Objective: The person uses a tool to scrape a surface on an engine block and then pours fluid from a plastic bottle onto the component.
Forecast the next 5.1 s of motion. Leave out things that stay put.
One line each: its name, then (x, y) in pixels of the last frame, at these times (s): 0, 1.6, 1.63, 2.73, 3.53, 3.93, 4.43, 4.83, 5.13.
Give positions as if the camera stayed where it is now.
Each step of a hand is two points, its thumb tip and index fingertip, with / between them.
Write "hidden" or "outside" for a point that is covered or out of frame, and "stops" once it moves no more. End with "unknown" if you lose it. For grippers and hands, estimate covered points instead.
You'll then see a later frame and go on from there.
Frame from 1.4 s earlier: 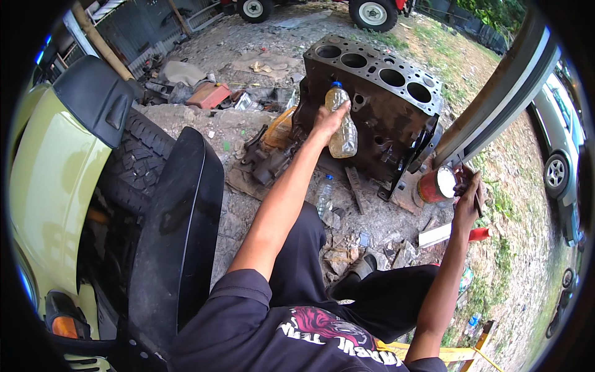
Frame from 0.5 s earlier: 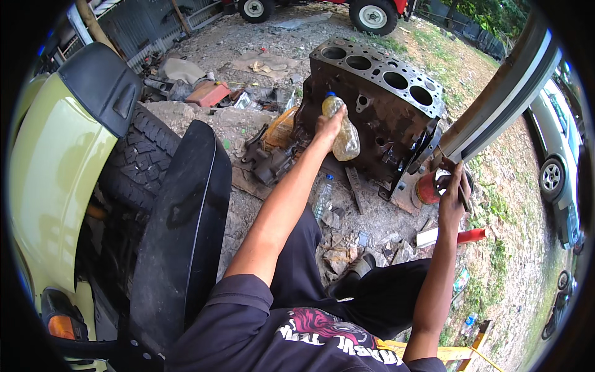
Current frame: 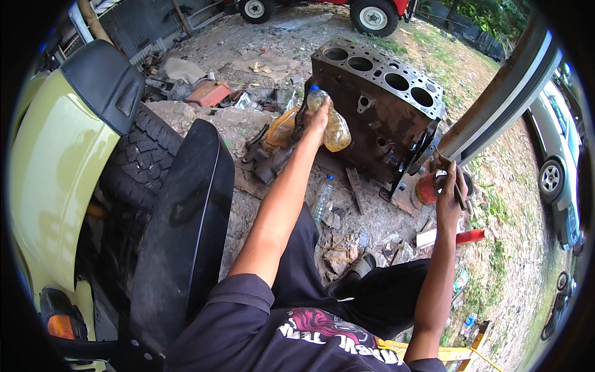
blue-capped plastic bottle of amber fluid: (328, 119) (351, 123) (352, 124) (334, 125) (324, 142) (322, 120) (317, 120) (316, 127) (315, 130)
thin metal scraper: (456, 186) (444, 182) (442, 182) (448, 186) (434, 174) (383, 119) (385, 118) (378, 116) (383, 118)
left hand: (331, 101)/(328, 112) (344, 96)/(345, 104) (347, 97)/(348, 104) (335, 107)/(336, 115) (340, 129)/(325, 131) (331, 109)/(320, 104) (327, 115)/(308, 103) (327, 124)/(302, 110) (327, 126)/(303, 112)
right hand: (454, 164)/(442, 157) (440, 166)/(432, 161) (440, 165)/(432, 160) (445, 169)/(436, 163) (432, 159)/(428, 153) (381, 123)/(379, 103) (382, 124)/(376, 106) (372, 119)/(368, 102) (376, 117)/(372, 100)

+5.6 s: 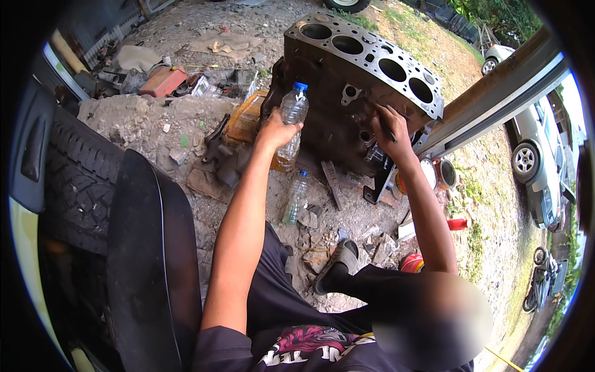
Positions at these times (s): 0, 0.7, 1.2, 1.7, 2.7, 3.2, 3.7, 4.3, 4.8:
blue-capped plastic bottle of amber fluid: (291, 125) (262, 159) (268, 141) (265, 127) (255, 131) (253, 124) (254, 119) (262, 133) (292, 175)
wooden-handled wire brush: (332, 183) (326, 181) (332, 180) (308, 94) (303, 108) (286, 99) (274, 89) (293, 140) (333, 196)
left hand: (296, 124)/(277, 111) (273, 164)/(269, 149) (270, 154)/(262, 137) (268, 140)/(256, 118) (261, 141)/(249, 120) (258, 137)/(245, 119) (260, 131)/(250, 114) (268, 147)/(254, 129) (293, 183)/(285, 157)
right hand: (372, 122)/(371, 110) (332, 203)/(328, 188) (334, 198)/(338, 195) (321, 122)/(328, 120) (312, 118)/(323, 118) (301, 116)/(311, 118) (286, 109)/(294, 114) (295, 149)/(300, 156) (336, 211)/(345, 209)

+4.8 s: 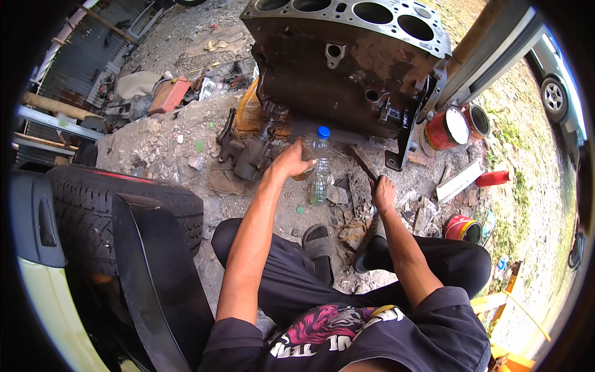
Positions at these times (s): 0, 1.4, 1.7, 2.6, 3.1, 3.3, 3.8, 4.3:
blue-capped plastic bottle of amber fluid: (311, 153) (296, 113) (311, 95) (306, 103) (313, 101) (313, 100) (314, 94) (307, 92)
thin metal scraper: hidden (400, 97) (416, 77) (411, 79) (374, 58) (362, 55) (360, 49) (359, 44)
wooden-handled wire brush: (364, 166) (362, 193) stops
left hand: (313, 162)/(300, 136) (311, 113)/(295, 96) (328, 94)/(308, 69) (322, 91)/(311, 83) (326, 93)/(303, 82) (333, 91)/(304, 77) (331, 87)/(303, 75) (329, 83)/(302, 70)
right hand: (369, 181)/(380, 178) (419, 113)/(421, 109) (428, 97)/(430, 86) (424, 99)/(428, 99) (387, 88)/(378, 59) (377, 79)/(369, 52) (382, 71)/(369, 47) (386, 71)/(376, 48)

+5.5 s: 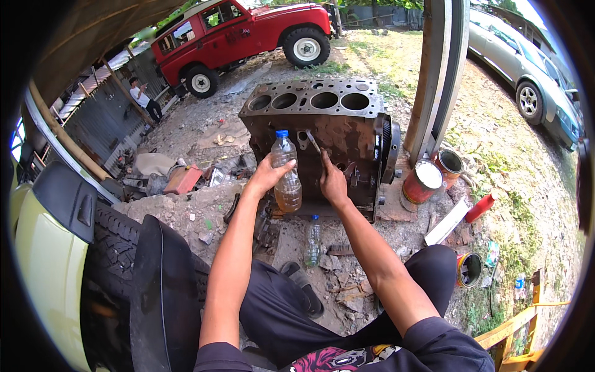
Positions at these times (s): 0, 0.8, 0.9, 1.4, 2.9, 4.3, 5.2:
blue-capped plastic bottle of amber fluid: (285, 172) (295, 171) stops
left hand: (296, 163)/(291, 156) (305, 167)/(293, 158) (308, 164)/(294, 155) (307, 168)/(289, 161) (308, 166)/(290, 158) stops
right hand: (324, 167)/(324, 147) (320, 166)/(322, 156) stops

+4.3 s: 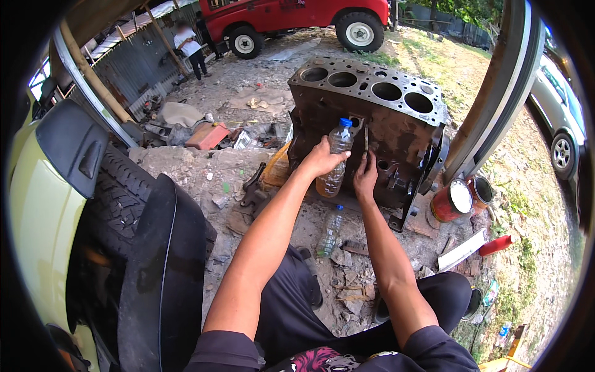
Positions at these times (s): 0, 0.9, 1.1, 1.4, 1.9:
blue-capped plastic bottle of amber fluid: (335, 158) (338, 156) (334, 156) (332, 156) (307, 161)
thin metal scraper: (366, 146) (367, 144) (363, 146) (354, 157) (354, 176)
left hand: (349, 154)/(330, 140) (354, 152)/(331, 137) (350, 153)/(329, 137) (347, 152)/(325, 138) (321, 158)/(302, 142)
right hand: (364, 154)/(368, 147) (366, 155)/(369, 148) (364, 158)/(367, 151) (358, 169)/(360, 164) (355, 183)/(356, 180)

